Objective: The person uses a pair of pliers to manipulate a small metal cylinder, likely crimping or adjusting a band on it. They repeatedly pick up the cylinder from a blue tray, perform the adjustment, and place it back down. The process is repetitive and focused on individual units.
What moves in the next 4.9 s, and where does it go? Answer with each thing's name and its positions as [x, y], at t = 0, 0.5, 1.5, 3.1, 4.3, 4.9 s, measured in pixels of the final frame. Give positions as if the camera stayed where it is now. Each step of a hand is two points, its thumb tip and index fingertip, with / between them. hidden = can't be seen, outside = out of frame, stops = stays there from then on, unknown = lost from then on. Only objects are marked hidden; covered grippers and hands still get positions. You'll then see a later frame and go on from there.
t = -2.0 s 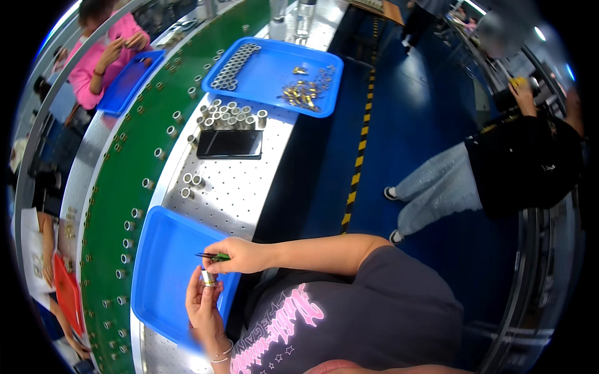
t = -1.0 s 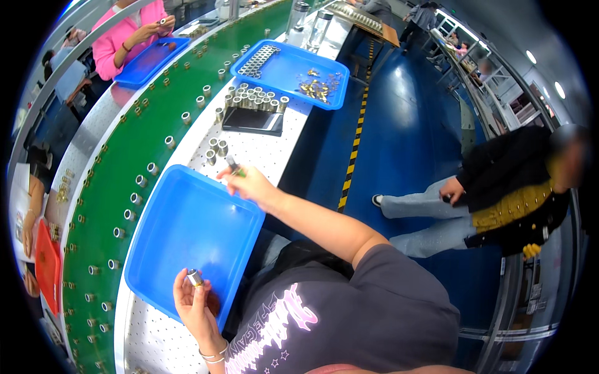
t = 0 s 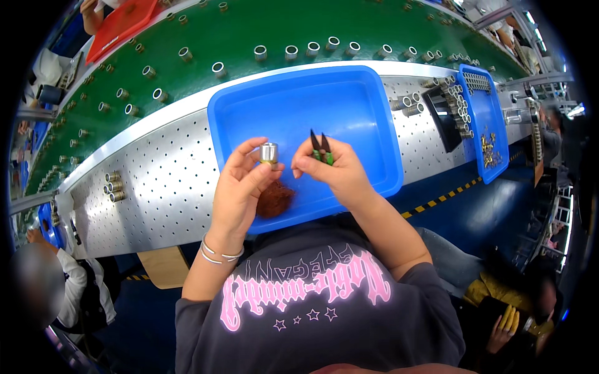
green-handled snips: [321, 151] [330, 148] [317, 141] [310, 126] [275, 159] [277, 156]
silver metal cylinder with yellow band: [269, 153] [264, 147] [273, 161] [261, 156] [258, 161] [247, 150]
left hand: [269, 166]/[266, 140] [264, 158]/[254, 128] [272, 174]/[270, 147] [262, 170]/[258, 144] [261, 171]/[256, 145] [245, 161]/[240, 137]
right hand: [298, 162]/[296, 164] [305, 161]/[304, 142] [292, 156]/[291, 158] [308, 113]/[295, 111] [273, 165]/[264, 156] [269, 162]/[272, 151]

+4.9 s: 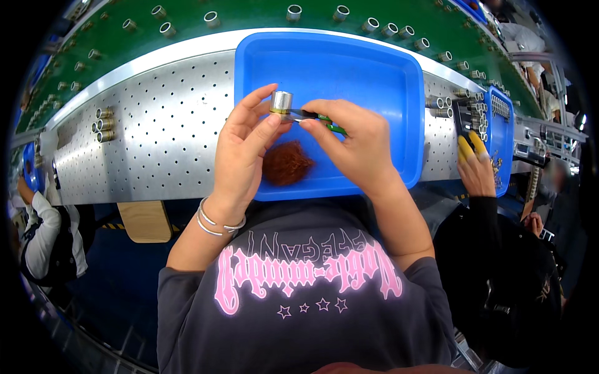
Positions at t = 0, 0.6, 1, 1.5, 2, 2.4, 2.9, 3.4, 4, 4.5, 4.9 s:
green-handled snips: [316, 119] [323, 120] [328, 116] [326, 119] [323, 122] [323, 125] [321, 124] [325, 126] [316, 27] [313, 36] [384, 144]
silver metal cylinder with yellow band: [281, 104] [289, 106] [286, 106] [288, 109] [292, 116] [295, 121] [287, 109] [291, 112] [295, 25] [357, 18] [357, 18]
bunch of silver metal cylinders: [104, 124] [104, 124] [104, 124] [104, 124] [104, 124] [104, 124] [104, 124] [104, 124] [104, 124] [243, 92] [367, 95]
left hand: [278, 116]/[274, 88] [287, 118]/[282, 90] [280, 114]/[282, 90] [282, 117]/[283, 91] [293, 130]/[295, 98] [295, 129]/[299, 99] [291, 123]/[284, 90] [296, 127]/[289, 92] [198, 117]/[179, 89] [121, 103]/[110, 96] [194, 50]/[189, 28]
right hand: [306, 124]/[312, 112] [313, 120]/[313, 112] [306, 128]/[312, 109] [311, 126]/[314, 115] [316, 128]/[317, 113] [318, 124]/[320, 109] [315, 127]/[313, 114] [318, 126]/[315, 115] [300, 30]/[298, 24] [311, 41]/[308, 28] [374, 135]/[379, 122]

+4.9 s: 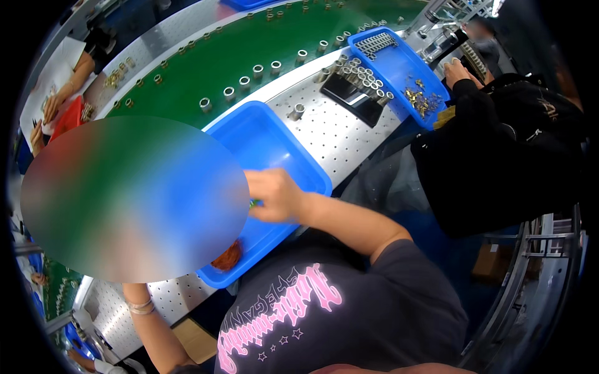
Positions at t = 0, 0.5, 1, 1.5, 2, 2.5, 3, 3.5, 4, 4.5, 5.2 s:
green-handled snips: [254, 203] [328, 204] [267, 194] [159, 128] [141, 129] [200, 183] [208, 195] [223, 193] [219, 189] [217, 191] [210, 155]
silver metal cylinder with yellow band: [143, 131] [143, 131] [143, 131] [143, 131] [161, 162] [188, 201] [196, 217] [192, 211] [199, 214] [195, 215] [199, 223]
bunch of silver metal cylinders: [232, 169] [323, 102] [330, 113] stops
left hand: [118, 234]/[106, 223] [338, 122]/[335, 111] [237, 179]/[234, 162] [204, 247]/[200, 234] [182, 247]/[180, 237] [183, 222]/[179, 204] [200, 229]/[190, 206] [189, 222]/[184, 203] [199, 227]/[179, 201] [188, 228]/[185, 206] [198, 236]/[188, 211]
right hand: [243, 203]/[233, 195] [313, 204]/[312, 196] [265, 195]/[244, 185] [159, 135]/[158, 130] [152, 131]/[152, 129] [193, 200]/[193, 196] [200, 210]/[194, 203] [208, 211]/[209, 210] [205, 208]/[200, 199] [198, 212]/[200, 213] [194, 168]/[194, 177]

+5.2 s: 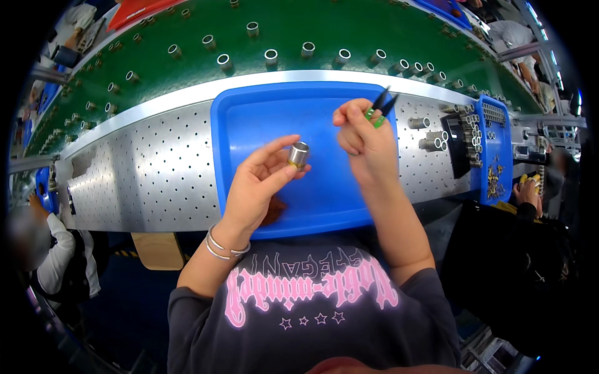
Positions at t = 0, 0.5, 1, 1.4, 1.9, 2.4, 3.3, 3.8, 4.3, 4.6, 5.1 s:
green-handled snips: [379, 109] [400, 153] [316, 156] [311, 159] [313, 161] [298, 163] [317, 151] [318, 161] [321, 140] [293, 160] [296, 163]
silver metal cylinder with yellow band: [299, 154] [292, 156] [275, 144] [278, 148] [277, 149] [272, 148] [272, 149] [273, 153] [265, 153] [255, 151] [256, 153]
left hand: [296, 169]/[295, 135] [293, 170]/[291, 139] [274, 154]/[272, 128] [278, 159]/[275, 133] [277, 160]/[277, 134] [271, 158]/[270, 131] [273, 158]/[274, 132] [277, 163]/[278, 136] [270, 163]/[272, 136] [264, 163]/[261, 133] [267, 167]/[261, 136]
right hand: [353, 106]/[343, 113] [357, 152]/[347, 151] [303, 163]/[306, 145] [303, 164]/[304, 152] [302, 165]/[304, 152] [292, 169]/[293, 156] [299, 152]/[301, 146] [300, 162]/[299, 151] [302, 149]/[304, 132] [285, 167]/[287, 153] [286, 168]/[287, 156]

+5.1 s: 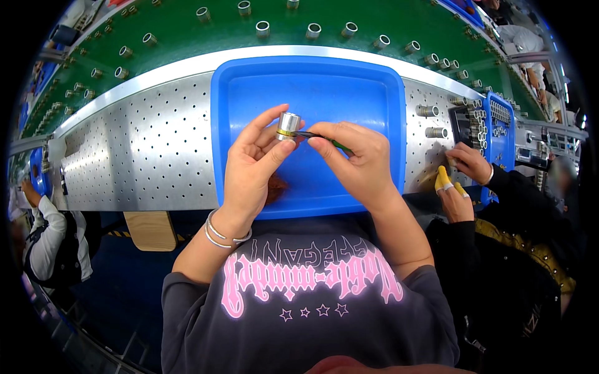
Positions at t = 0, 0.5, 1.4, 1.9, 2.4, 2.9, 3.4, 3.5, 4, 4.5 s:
green-handled snips: [324, 139] [341, 93] [298, 36] [338, 132] [364, 135] [362, 142] [357, 133] [372, 133] [385, 132] [375, 128]
silver metal cylinder with yellow band: [288, 125] [228, 54] [268, 28] stops
silver metal cylinder with yellow band: [293, 3] [293, 3] [298, 37] [328, 126] [323, 125] [323, 133] [327, 156] [318, 147] [306, 141] [306, 152]
left hand: [293, 142]/[286, 108] [230, 53]/[234, 55] [246, 79]/[250, 57] [310, 142]/[308, 106] [301, 130]/[298, 103] [306, 145]/[294, 100] [309, 162]/[302, 110] [301, 154]/[297, 110] [287, 142]/[293, 112] [302, 156]/[300, 124]
right hand: [313, 143]/[315, 131] [348, 95]/[345, 86] [285, 39]/[285, 40] [322, 129]/[317, 115] [334, 140]/[336, 143] [334, 146]/[339, 124] [332, 134]/[334, 126] [342, 129]/[345, 126] [345, 133]/[347, 132] [332, 131]/[329, 131]

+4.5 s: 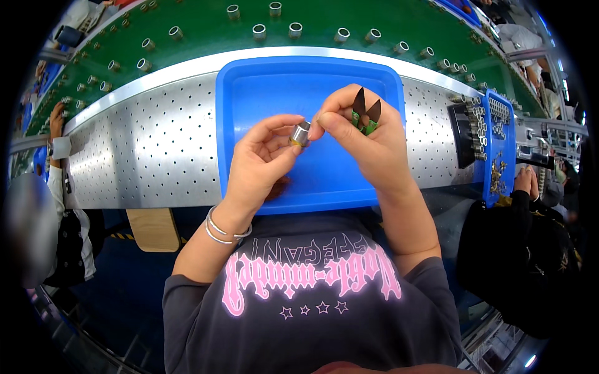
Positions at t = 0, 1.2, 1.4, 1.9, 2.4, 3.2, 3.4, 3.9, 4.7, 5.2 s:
green-handled snips: [365, 114] [321, 105] [356, 91] [388, 102] [353, 107] [326, 124] [326, 124] [320, 128] [344, 114] [343, 121]
silver metal cylinder with yellow band: [300, 134] [306, 138] [295, 131] [302, 119] [289, 110] [293, 112] [294, 112] [294, 113] [297, 115] [297, 117]
left hand: [301, 147]/[299, 117] [301, 151]/[298, 112] [293, 144]/[294, 111] [301, 134]/[299, 104] [290, 123]/[286, 98] unknown
right hand: [325, 117]/[323, 118] [315, 110]/[313, 104] [333, 96]/[334, 99] [348, 107]/[350, 107] [330, 110]/[332, 96] [315, 129]/[318, 118] [315, 129]/[319, 119] [314, 132]/[314, 122] [325, 118]/[327, 108] [326, 121]/[327, 108]

